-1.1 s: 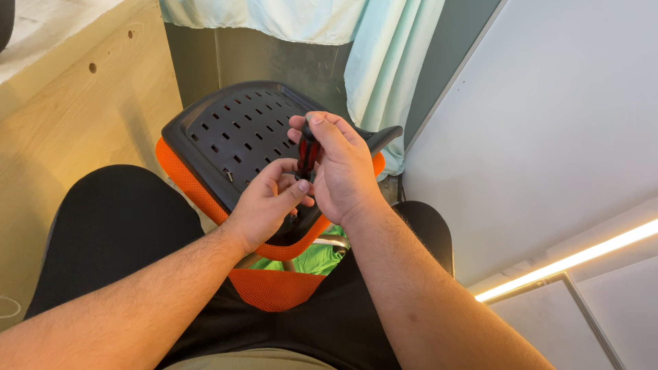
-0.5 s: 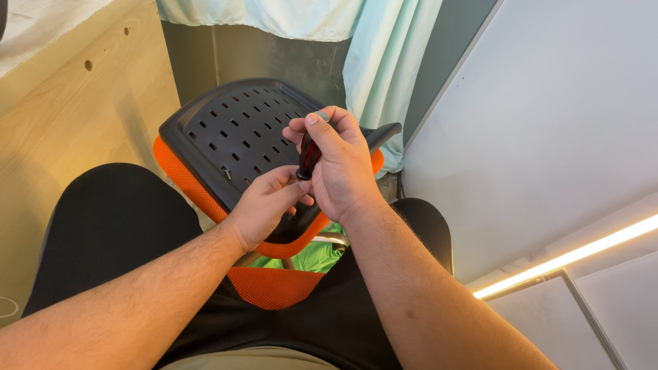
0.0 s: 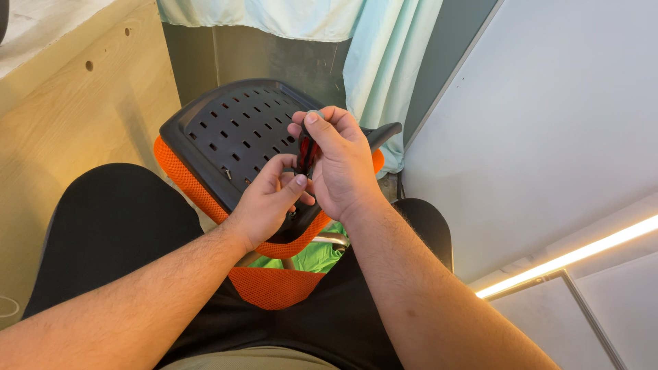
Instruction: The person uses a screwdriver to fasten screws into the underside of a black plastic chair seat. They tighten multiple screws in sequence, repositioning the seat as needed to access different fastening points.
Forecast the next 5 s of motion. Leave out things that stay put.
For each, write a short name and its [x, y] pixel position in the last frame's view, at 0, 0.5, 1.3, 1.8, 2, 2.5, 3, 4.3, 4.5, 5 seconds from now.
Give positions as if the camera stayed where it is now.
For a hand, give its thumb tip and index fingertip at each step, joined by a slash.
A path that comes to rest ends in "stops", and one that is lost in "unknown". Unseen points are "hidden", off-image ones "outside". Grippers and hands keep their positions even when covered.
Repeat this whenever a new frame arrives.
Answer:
left hand: [301, 175]/[307, 168] [296, 178]/[301, 169] [298, 175]/[307, 168] [300, 175]/[309, 168] [300, 176]/[308, 169] [300, 175]/[308, 171] [301, 179]/[307, 170] [298, 176]/[308, 171] [290, 167]/[298, 169] [289, 166]/[297, 170]
right hand: [315, 113]/[318, 113] [320, 113]/[319, 116] [320, 115]/[312, 117] [315, 115]/[314, 116] [320, 117]/[316, 120] [323, 119]/[319, 123] [326, 118]/[312, 120] [331, 117]/[312, 120] [328, 117]/[321, 123] [322, 118]/[314, 104]

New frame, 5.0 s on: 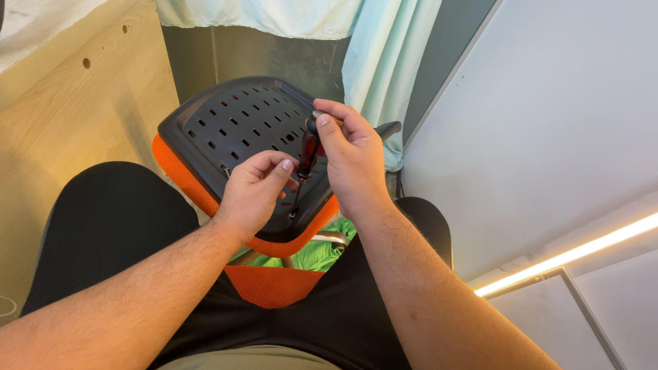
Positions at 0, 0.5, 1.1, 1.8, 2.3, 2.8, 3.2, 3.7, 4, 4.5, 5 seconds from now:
red and black screwdriver: [308, 156] [310, 159] [305, 156] [307, 157] [307, 158] [305, 158] [320, 149] [336, 159] [337, 161] [336, 171] [325, 173]
black and orange chair seat: [254, 144] [254, 144] [254, 144] [254, 144] [254, 144] [254, 144] [254, 144] [254, 144] [254, 144] [254, 144] [268, 150]
left hand: [289, 163]/[298, 167] [290, 163]/[298, 167] [302, 173]/[308, 168] [299, 173]/[309, 168] [301, 176]/[312, 167] [303, 179]/[311, 169] [279, 182]/[278, 174] [239, 186]/[230, 179] [228, 183]/[230, 174] [249, 197]/[258, 191] [237, 201]/[248, 193]
right hand: [323, 114]/[315, 100] [313, 132]/[313, 109] [310, 126]/[309, 99] [319, 124]/[305, 114] [321, 125]/[314, 115] [321, 123]/[309, 113] [303, 154]/[303, 143] [320, 162]/[322, 159] [320, 165]/[323, 162] [324, 174]/[329, 163] [309, 182]/[317, 175]

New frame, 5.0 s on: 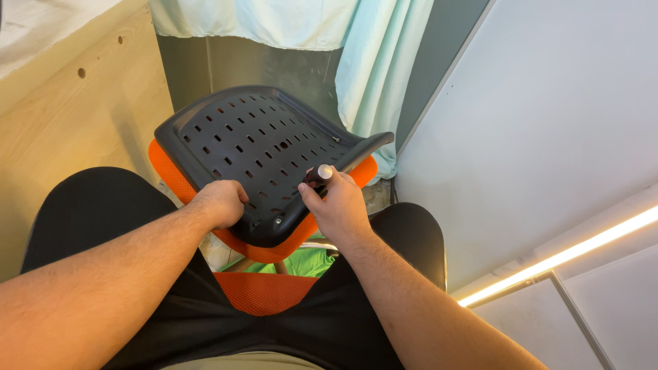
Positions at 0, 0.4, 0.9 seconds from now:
red and black screwdriver: [317, 179] [296, 180] [312, 170]
black and orange chair seat: [259, 156] [274, 156] [278, 159]
left hand: [232, 207]/[244, 200] [250, 157]/[250, 155] [287, 180]/[282, 169]
right hand: [301, 188]/[309, 181] [279, 188]/[286, 179] [293, 169]/[301, 157]

